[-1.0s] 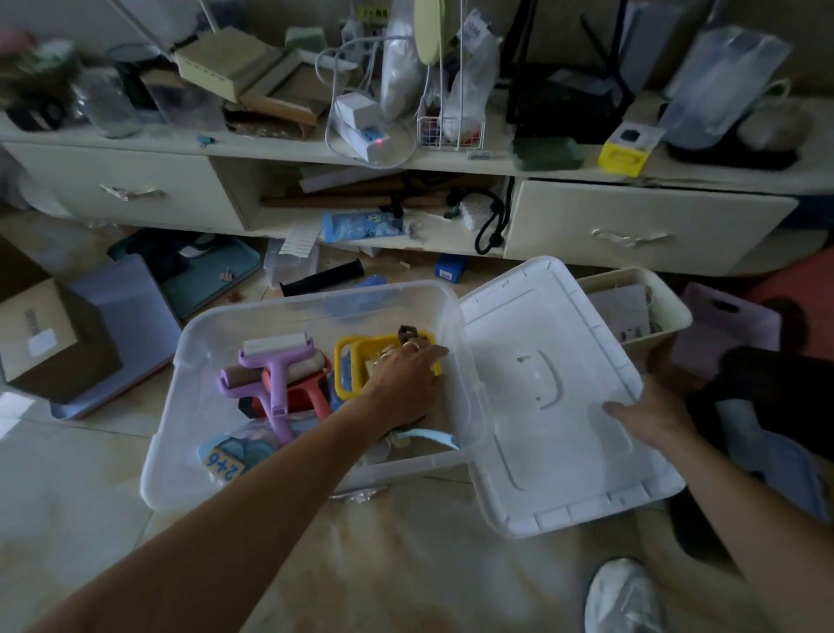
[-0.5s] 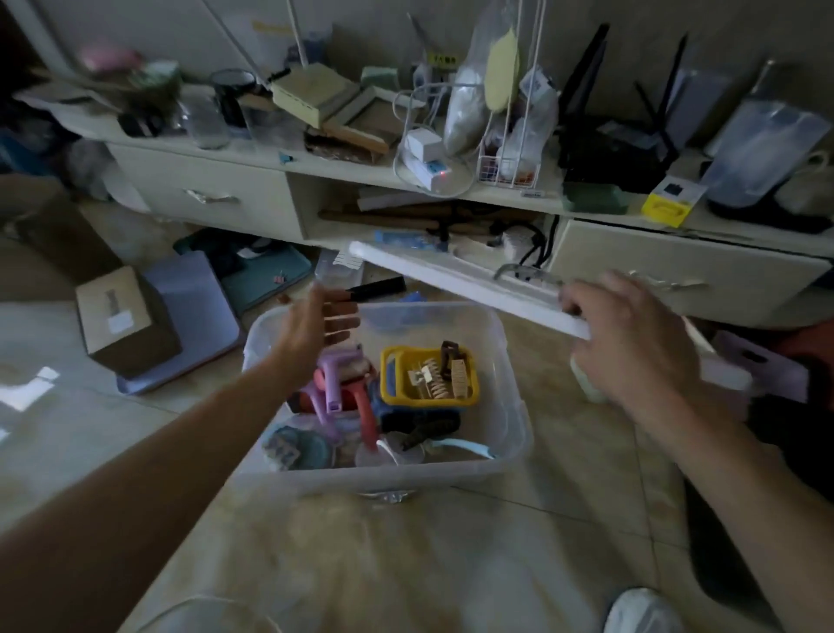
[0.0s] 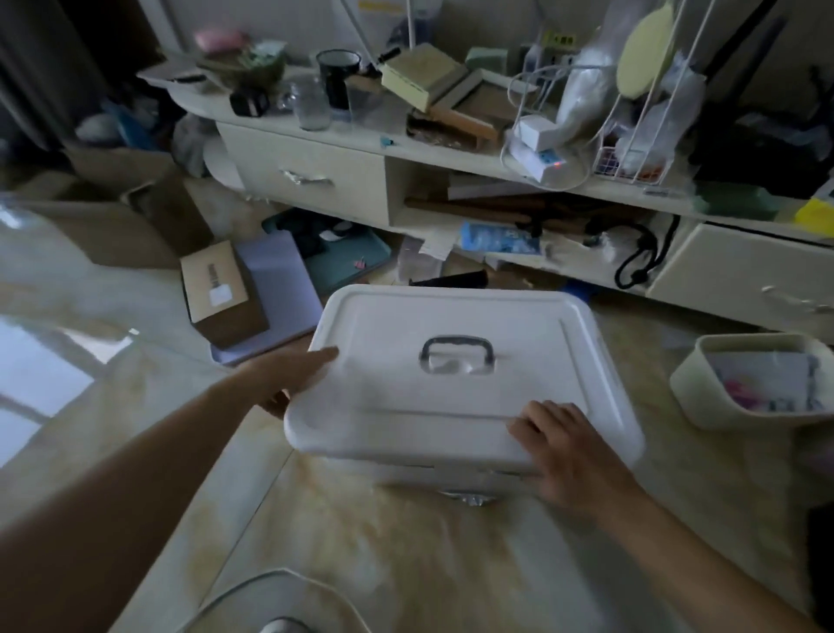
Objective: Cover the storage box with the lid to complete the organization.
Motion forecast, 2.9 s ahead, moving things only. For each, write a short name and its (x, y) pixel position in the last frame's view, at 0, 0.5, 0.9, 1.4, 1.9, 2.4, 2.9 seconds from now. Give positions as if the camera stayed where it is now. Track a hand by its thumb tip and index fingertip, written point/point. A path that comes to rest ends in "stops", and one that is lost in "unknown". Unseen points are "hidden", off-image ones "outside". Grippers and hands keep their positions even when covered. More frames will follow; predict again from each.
white storage box lid with handle: (459, 371) (469, 380) (481, 388) stops
left hand: (340, 353)/(314, 381) (344, 362)/(338, 378) (351, 355)/(344, 370) (361, 342)/(350, 364) (364, 331)/(356, 357) (363, 340)/(354, 353) (362, 341)/(347, 365)
right hand: (528, 466)/(521, 439) (617, 370)/(634, 379) (619, 380)/(622, 403) (627, 373)/(621, 414) (620, 353)/(613, 394) (621, 367)/(628, 380) (627, 373)/(632, 416)

